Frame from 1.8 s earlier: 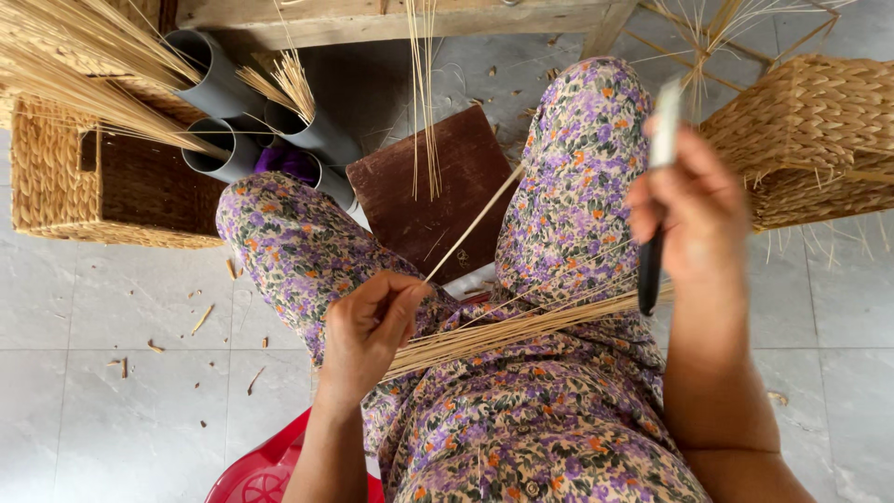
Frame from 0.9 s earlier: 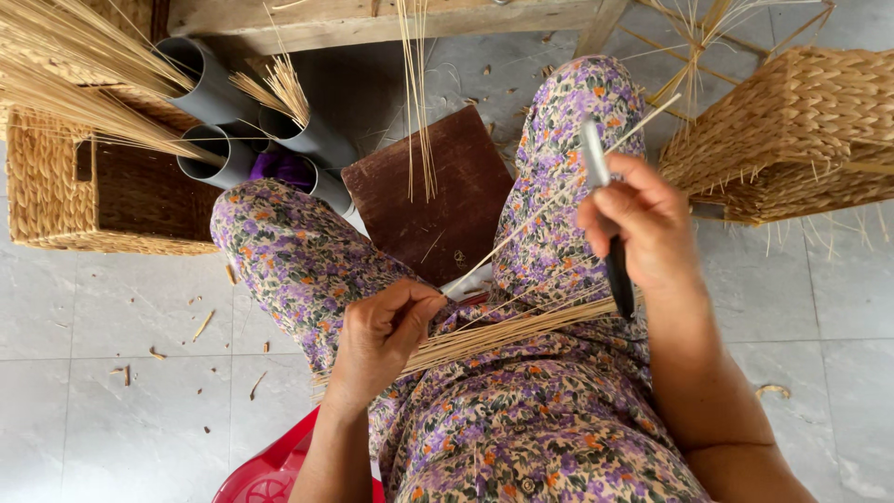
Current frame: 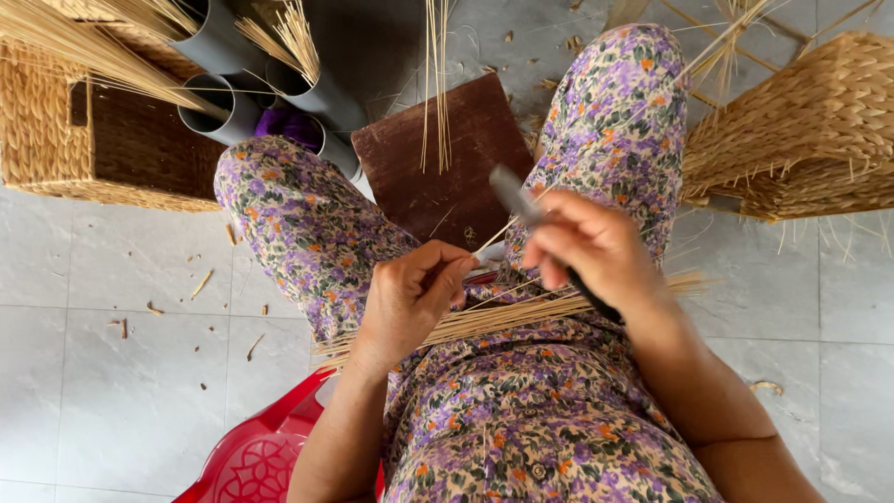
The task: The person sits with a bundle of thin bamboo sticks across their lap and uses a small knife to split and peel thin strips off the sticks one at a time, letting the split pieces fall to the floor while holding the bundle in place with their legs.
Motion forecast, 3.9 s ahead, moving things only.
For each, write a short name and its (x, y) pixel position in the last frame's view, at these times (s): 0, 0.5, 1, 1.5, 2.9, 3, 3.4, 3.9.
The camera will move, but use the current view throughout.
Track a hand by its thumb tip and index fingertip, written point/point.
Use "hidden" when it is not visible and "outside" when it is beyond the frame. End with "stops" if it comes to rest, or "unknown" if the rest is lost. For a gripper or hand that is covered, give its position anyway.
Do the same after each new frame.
small knife with black handle: (553, 243) (612, 214) (554, 238) (600, 210) (575, 196) (606, 150) (549, 127) (548, 128)
thin bamboo stick: (601, 142) (600, 155) (580, 157) (586, 161) (501, 149) (423, 135) (415, 68) (434, 66)
left hand: (465, 262)/(470, 265) (459, 270)/(459, 275) (465, 261)/(468, 266) (430, 280)/(422, 264) (434, 250)/(443, 252) (401, 210)/(411, 213) (420, 81)/(421, 79) (446, 86)/(432, 76)
right hand: (545, 232)/(527, 215) (609, 190)/(601, 152) (545, 227)/(526, 200) (594, 182)/(581, 167) (567, 165)/(547, 143) (607, 110)/(592, 79) (540, 98)/(523, 72) (540, 109)/(525, 86)

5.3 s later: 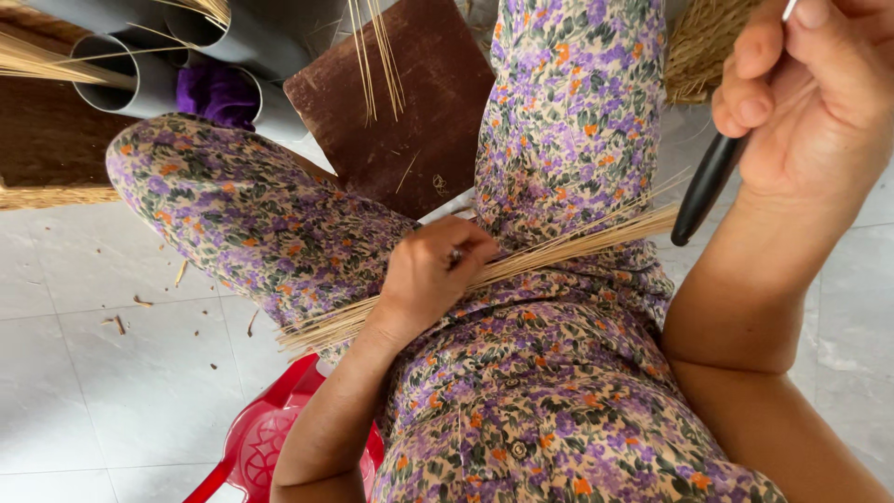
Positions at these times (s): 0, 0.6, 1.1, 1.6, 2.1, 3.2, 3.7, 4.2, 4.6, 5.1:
small knife with black handle: (761, 77) (513, 216) (733, 85) (518, 204) (519, 202) (547, 179) (516, 203) (496, 217) (514, 212) (494, 220)
thin bamboo stick: hidden (485, 170) (438, 186) (463, 188) (485, 158) (531, 113) (521, 106) (513, 110) (478, 96) (474, 84)
left hand: (492, 245)/(486, 237) (444, 233)/(442, 230) (408, 248)/(409, 249) (429, 246)/(430, 242) (428, 247)/(427, 246) (435, 234)/(436, 231) (438, 227)/(438, 221) (430, 221)/(433, 225) (423, 213)/(434, 218) (433, 207)/(443, 212)
right hand: (809, 11)/(795, 44) (499, 205)/(470, 164) (747, 34)/outside (499, 192)/(470, 150) (514, 185)/(487, 156) (537, 159)/(515, 127) (506, 185)/(477, 156) (488, 207)/(459, 174) (505, 202)/(477, 134) (483, 211)/(456, 150)

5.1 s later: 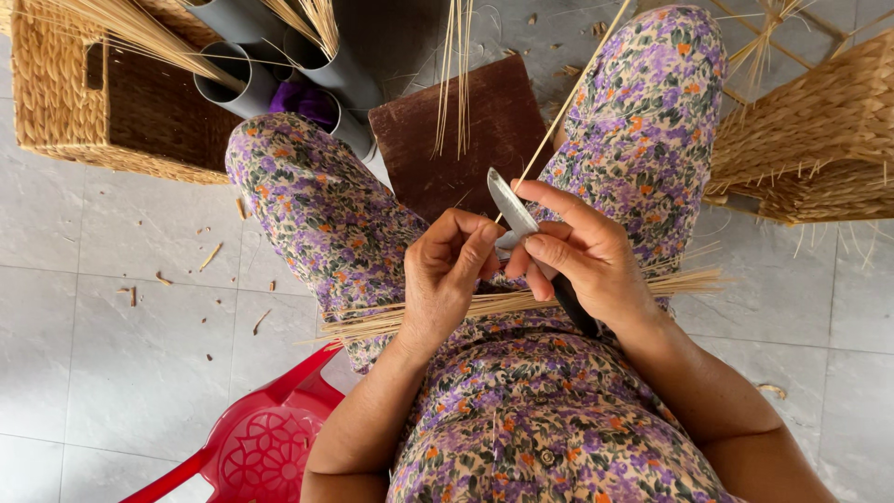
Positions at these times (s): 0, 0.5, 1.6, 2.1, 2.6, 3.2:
small knife with black handle: (541, 251) (529, 262) (603, 235) (642, 187) (537, 259) (659, 190)
thin bamboo stick: (548, 136) (517, 131) (542, 122) (595, 170) (573, 159) (568, 167)
left hand: (489, 229)/(495, 237) (472, 224)/(483, 231) (472, 231)/(480, 245) (445, 266)/(447, 279) (460, 255)/(460, 268) (420, 277)/(419, 290)
right hand: (533, 241)/(520, 186) (523, 262)/(502, 221) (602, 213)/(609, 147) (644, 161)/(629, 134) (527, 243)/(505, 210) (657, 166)/(652, 118)

